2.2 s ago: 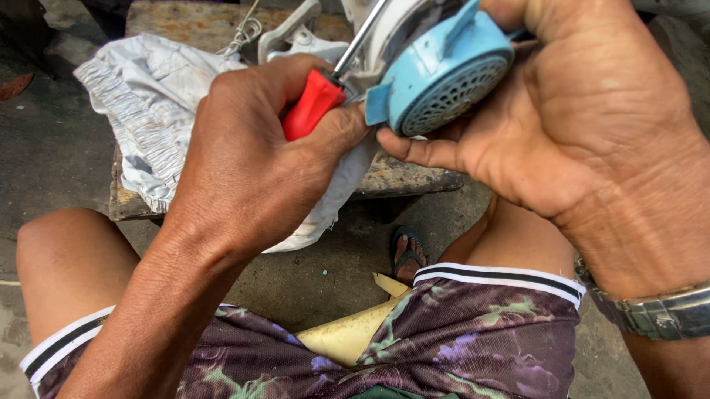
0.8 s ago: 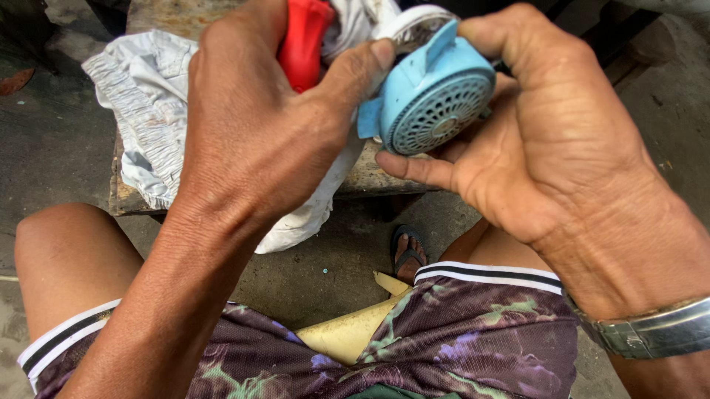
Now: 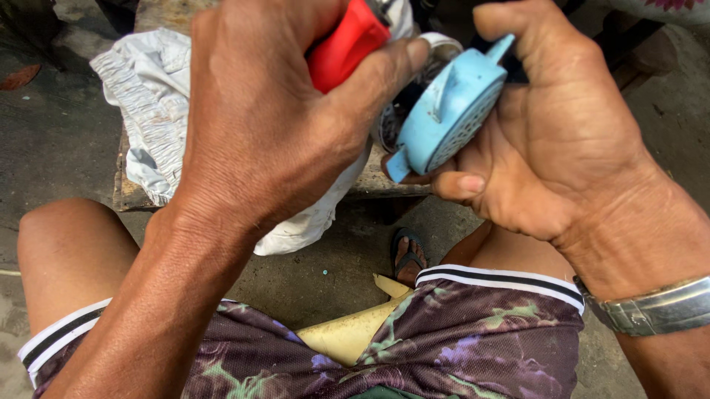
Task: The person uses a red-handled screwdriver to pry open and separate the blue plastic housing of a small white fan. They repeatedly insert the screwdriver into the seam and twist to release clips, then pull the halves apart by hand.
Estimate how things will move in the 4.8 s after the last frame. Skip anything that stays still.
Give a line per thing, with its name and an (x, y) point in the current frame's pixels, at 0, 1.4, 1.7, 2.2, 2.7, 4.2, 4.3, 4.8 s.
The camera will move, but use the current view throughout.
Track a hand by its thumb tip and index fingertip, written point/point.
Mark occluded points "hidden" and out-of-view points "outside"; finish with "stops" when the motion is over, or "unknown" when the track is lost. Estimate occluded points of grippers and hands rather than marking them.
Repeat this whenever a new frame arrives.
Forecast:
red-handled screwdriver: (357, 28) (362, 22) (345, 19) (336, 23) (286, 41) (373, 133) (374, 132) (353, 102)
small white fan with blue housing: (438, 100) (443, 124) (437, 114) (450, 102) (507, 60) (513, 75) (527, 64) (566, 38)
white cloth with elastic waistband: (177, 127) (172, 121) (166, 125) (156, 118) (303, 178) (305, 229) stops
left hand: (414, 50)/(350, 68) (409, 87)/(368, 74) (404, 69)/(376, 58) (413, 49)/(391, 35) (336, 68)/(311, 93) (379, 169)/(336, 202) (398, 165)/(346, 203) (379, 130)/(344, 167)
right hand: (497, 3)/(419, 60) (472, 76)/(433, 100) (489, 74)/(425, 102) (524, 45)/(432, 73) (583, 11)/(457, 38) (564, 26)/(474, 45) (578, 16)/(481, 40) outside/(511, 36)

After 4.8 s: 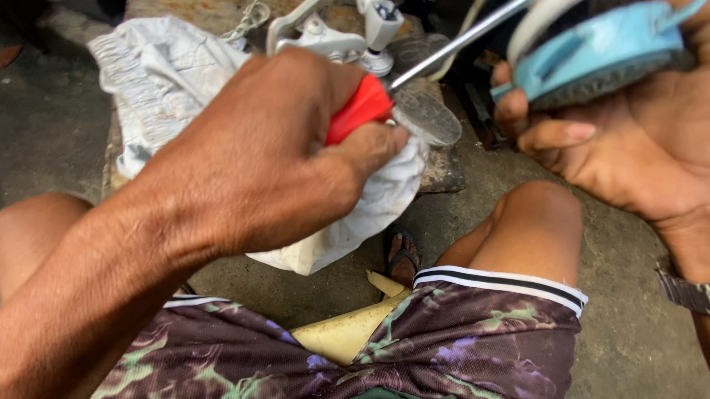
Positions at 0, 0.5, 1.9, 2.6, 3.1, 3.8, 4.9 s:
red-handled screwdriver: (372, 100) (389, 107) (249, 152) (288, 159) (258, 134) (300, 65) (370, 138)
small white fan with blue housing: (588, 42) (646, 39) (574, 36) (512, 41) (557, 22) (566, 19) (488, 73)
white cloth with elastic waistband: (200, 105) (200, 105) (325, 157) (305, 193) (309, 165) (317, 167) (248, 115)
left hand: (397, 131)/(358, 168) (384, 142)/(342, 165) (298, 132)/(290, 144) (341, 178)/(332, 170) (300, 138)/(298, 140) (334, 76)/(337, 60) (356, 157)/(362, 179)
right hand: outside/(530, 38) outside/(556, 24) (659, 2)/(539, 7) outside/(463, 24) outside/(516, 5) outside/(537, 13) (535, 41)/(468, 31)

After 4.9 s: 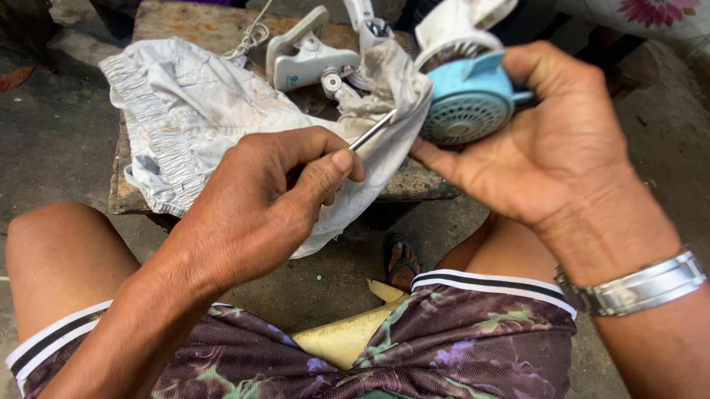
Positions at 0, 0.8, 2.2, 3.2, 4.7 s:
red-handled screwdriver: (357, 145) (323, 186) (362, 167) (351, 172) (332, 171)
small white fan with blue housing: (464, 83) (465, 82) (470, 105) (478, 82) (470, 84)
white cloth with elastic waistband: (244, 127) (252, 126) (253, 113) (255, 125) (256, 117)
left hand: (344, 163)/(352, 184) (344, 193)/(356, 151) (358, 183)/(382, 145) (360, 180)/(385, 139) (356, 174)/(375, 146)
right hand: (501, 53)/(445, 46) (499, 55)/(444, 42) (502, 53)/(434, 84) (537, 31)/(463, 42) (509, 29)/(458, 50)

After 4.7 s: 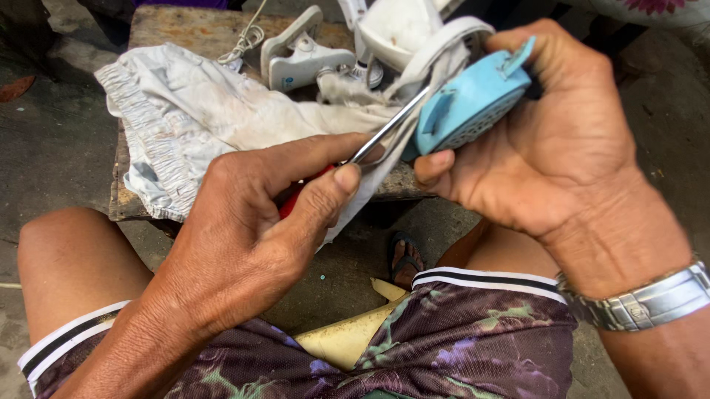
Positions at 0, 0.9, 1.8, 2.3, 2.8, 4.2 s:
red-handled screwdriver: (324, 175) (343, 191) (308, 197) (316, 188) (316, 186) (325, 178)
small white fan with blue housing: (460, 83) (469, 65) (491, 81) (515, 79) (492, 96) (465, 113)
white cloth with elastic waistband: (244, 124) (241, 120) (241, 133) (239, 114) (226, 107) (229, 100)
left hand: (348, 178)/(367, 149) (354, 165)/(386, 155) (332, 201)/(346, 181) (336, 203)/(359, 174) (342, 193)/(361, 168) (334, 189)/(351, 177)
right hand: (497, 26)/(446, 50) (523, 7)/(458, 25) (547, 41)/(496, 51) (578, 45)/(530, 52) (545, 73)/(500, 79) (523, 63)/(466, 86)

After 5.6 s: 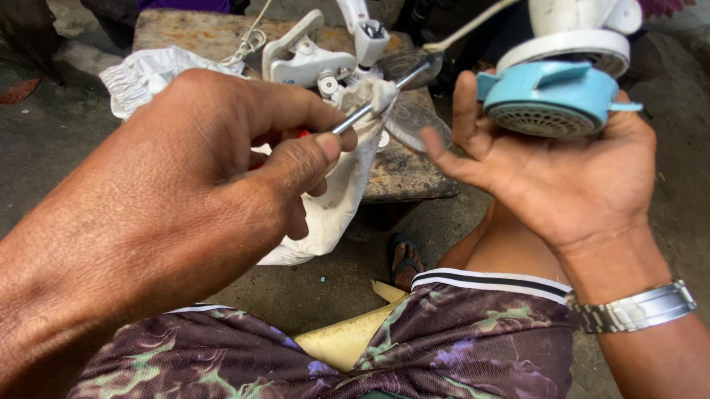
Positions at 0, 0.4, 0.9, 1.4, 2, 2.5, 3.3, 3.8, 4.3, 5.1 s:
red-handled screwdriver: (305, 136) (370, 103) (262, 131) (205, 120) (191, 196) (252, 183) (272, 73) (277, 111) (218, 64) (249, 60)
small white fan with blue housing: (555, 80) (526, 60) (544, 37) (462, 13) outside (503, 24) (504, 17) (468, 32) outside outside
white cloth with elastic waistband: (327, 194) (351, 182) (307, 187) (279, 173) (284, 150) (288, 161) (301, 169) (314, 175) (283, 162) (291, 170)
left hand: (335, 143)/(345, 140) (353, 117)/(363, 144) (260, 76)/(330, 123) (183, 76)/(262, 117) (203, 167)/(235, 180) (252, 195)/(248, 193) (327, 92)/(315, 106) (345, 81)/(327, 86) (302, 42)/(285, 51) (321, 84)/(313, 83)
right hand: (591, 73)/(505, 47) (567, 66)/(471, 39) (591, 15)/(479, 10) outside outside (551, 11)/outside outside/(480, 2) outside/(422, 20) outside outside

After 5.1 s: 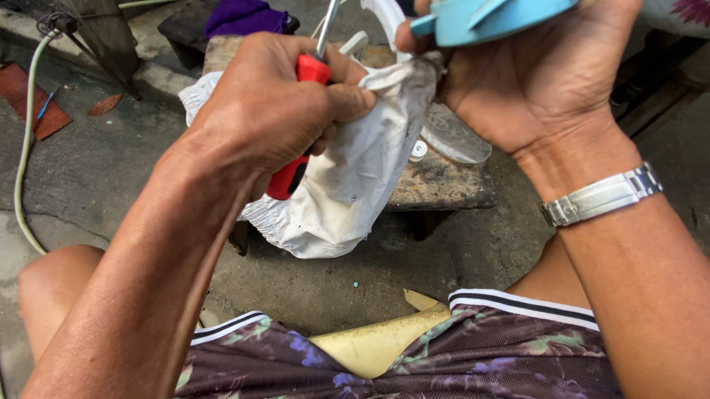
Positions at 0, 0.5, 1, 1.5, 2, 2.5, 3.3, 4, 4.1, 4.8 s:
red-handled screwdriver: (308, 83) (334, 82) (282, 91) (300, 105) (305, 113) (307, 103) (232, 145) (279, 176) (281, 176) (325, 129)
small white fan with blue housing: (499, 13) (560, 25) (486, 39) (500, 44) (483, 65) (495, 67) (484, 38) (434, 51) (444, 55) (474, 99)
white cloth with elastic waistband: (338, 177) (364, 172) (343, 170) (343, 176) (341, 185) (343, 186) (320, 174) (326, 196) (333, 196) (348, 179)
left hand: (369, 102)/(361, 101) (394, 79)/(375, 77) (348, 93)/(339, 107) (355, 111)/(346, 116) (364, 118)/(353, 122) (367, 107)/(355, 125) (256, 147)/(261, 147) (349, 170)/(313, 200) (346, 161)/(319, 198) (334, 127)/(330, 194)
right hand: outside/(484, 5) outside/(507, 18) outside/(455, 34) (575, 17)/(475, 25) (567, 33)/(465, 54) (586, 41)/(459, 57) outside/(467, 24) (492, 10)/(414, 12) (493, 24)/(415, 23) (504, 79)/(460, 65)

